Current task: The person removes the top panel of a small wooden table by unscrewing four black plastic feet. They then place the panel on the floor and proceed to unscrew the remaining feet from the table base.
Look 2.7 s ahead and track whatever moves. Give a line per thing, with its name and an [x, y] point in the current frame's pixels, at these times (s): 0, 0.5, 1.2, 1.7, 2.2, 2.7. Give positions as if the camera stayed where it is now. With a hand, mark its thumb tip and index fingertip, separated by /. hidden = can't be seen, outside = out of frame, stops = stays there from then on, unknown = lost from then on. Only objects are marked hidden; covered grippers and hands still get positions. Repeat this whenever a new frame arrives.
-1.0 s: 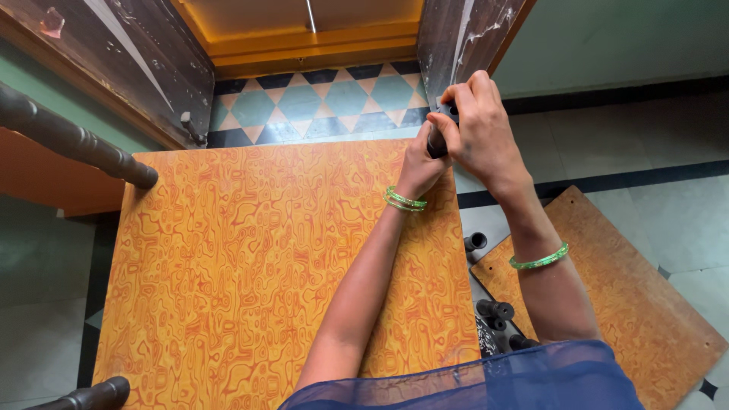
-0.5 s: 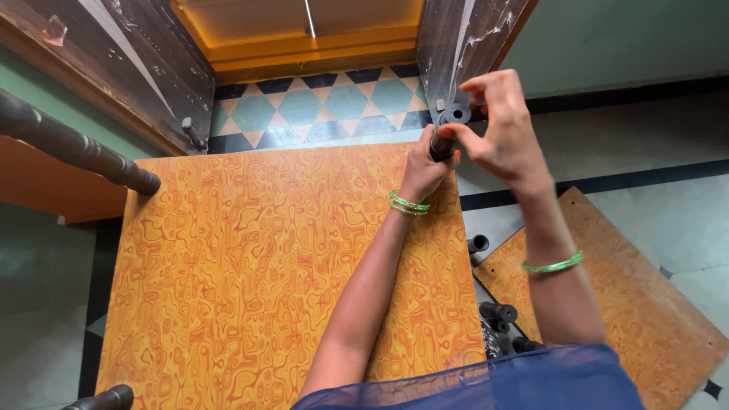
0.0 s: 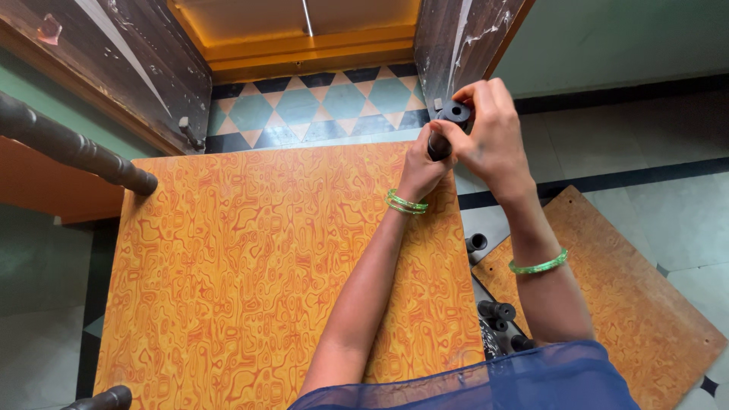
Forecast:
black plastic screw-in foot: [454, 114] [457, 112] [460, 108] [457, 109] [523, 102] [505, 222]
right hand: [441, 123]/[460, 90] [444, 130]/[460, 90] [443, 122]/[469, 89] [449, 129]/[456, 88] [523, 100]/[552, 81] [501, 227]/[511, 216]

